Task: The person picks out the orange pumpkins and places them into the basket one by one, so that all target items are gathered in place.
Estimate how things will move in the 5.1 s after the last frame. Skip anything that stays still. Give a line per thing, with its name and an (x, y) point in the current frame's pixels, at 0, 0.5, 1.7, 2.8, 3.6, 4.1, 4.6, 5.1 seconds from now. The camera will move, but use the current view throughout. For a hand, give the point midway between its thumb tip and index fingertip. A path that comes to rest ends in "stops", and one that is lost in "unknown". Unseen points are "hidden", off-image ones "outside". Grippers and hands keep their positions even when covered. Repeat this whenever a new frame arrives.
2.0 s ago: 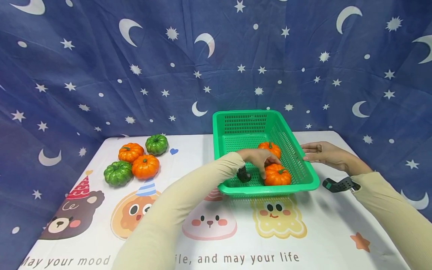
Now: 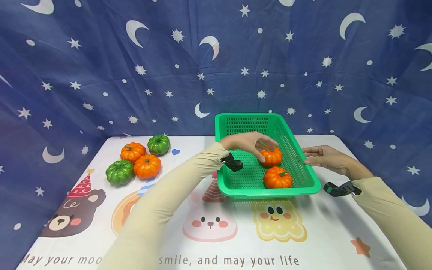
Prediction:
left hand: (271, 153) (261, 145) (224, 132) (186, 134) (163, 145) (150, 149) (146, 154) (146, 156)

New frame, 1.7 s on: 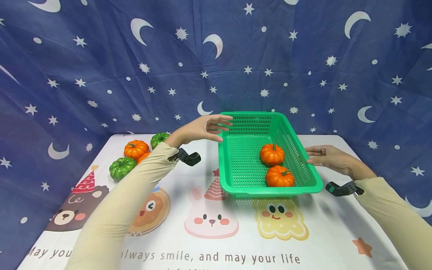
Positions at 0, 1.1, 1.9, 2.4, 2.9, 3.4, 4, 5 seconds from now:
orange pumpkin: (143, 158) (143, 158) (143, 158) (143, 158) (143, 158) (143, 158) (143, 158) (152, 162)
left hand: (227, 130) (189, 132) (166, 143) (153, 147) (149, 151) (149, 154) (149, 155) (152, 156)

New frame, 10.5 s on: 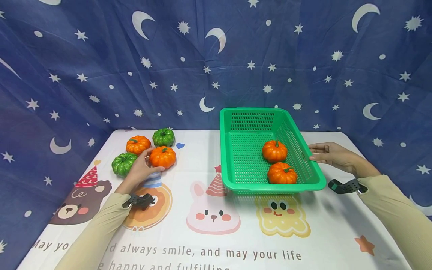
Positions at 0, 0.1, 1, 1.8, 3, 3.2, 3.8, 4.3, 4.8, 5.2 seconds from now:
orange pumpkin: (163, 157) (163, 158) (162, 153) (161, 151) (167, 129) (169, 126) (178, 119) (188, 112) (205, 106) (222, 103)
left hand: (158, 158) (158, 158) (157, 153) (156, 151) (162, 130) (165, 126) (174, 119) (185, 112) (202, 105) (219, 102)

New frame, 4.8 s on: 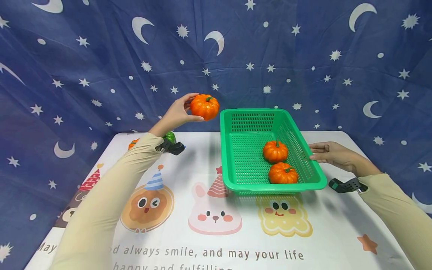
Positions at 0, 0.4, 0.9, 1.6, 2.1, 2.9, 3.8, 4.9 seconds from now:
orange pumpkin: (205, 107) (221, 104) (242, 106) (262, 113) (270, 116) (271, 120) (276, 124) (269, 131)
left hand: (201, 107) (218, 103) (239, 105) (259, 112) (267, 115) (269, 118) (273, 122) (266, 129)

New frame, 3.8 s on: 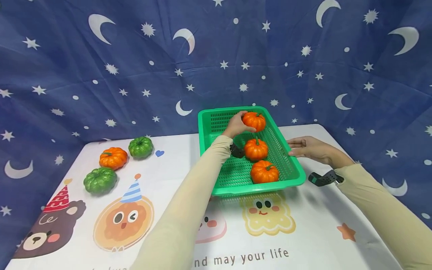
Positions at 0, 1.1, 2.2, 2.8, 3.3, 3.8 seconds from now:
orange pumpkin: (254, 122) (248, 129) (246, 132) stops
left hand: (251, 121) (245, 128) (242, 130) (244, 130) (244, 130) (246, 127)

